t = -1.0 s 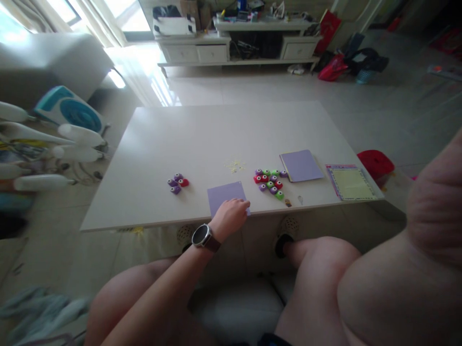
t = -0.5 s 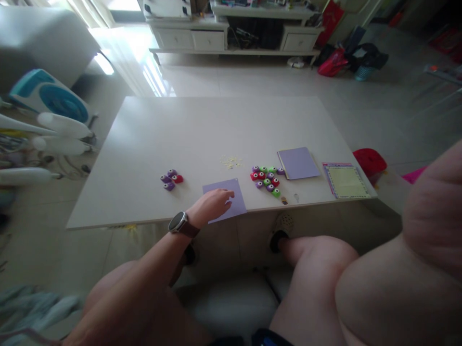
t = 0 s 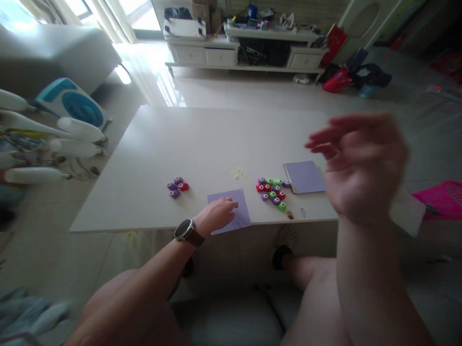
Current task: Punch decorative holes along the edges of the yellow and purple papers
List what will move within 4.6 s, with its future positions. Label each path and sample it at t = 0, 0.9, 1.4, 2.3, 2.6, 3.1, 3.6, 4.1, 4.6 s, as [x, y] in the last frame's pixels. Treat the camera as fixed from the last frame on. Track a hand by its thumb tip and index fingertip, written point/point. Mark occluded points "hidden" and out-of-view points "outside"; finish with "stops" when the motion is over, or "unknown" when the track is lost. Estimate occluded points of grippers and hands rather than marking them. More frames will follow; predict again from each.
purple paper sheet: [229, 210] [226, 207] [231, 214] [232, 222] stops
small purple craft punch: [265, 197] [265, 197] [260, 202] [252, 201] stops
left hand: [234, 213]/[238, 210] [235, 220]/[246, 205] [230, 203]/[228, 194] [232, 206]/[237, 204] stops

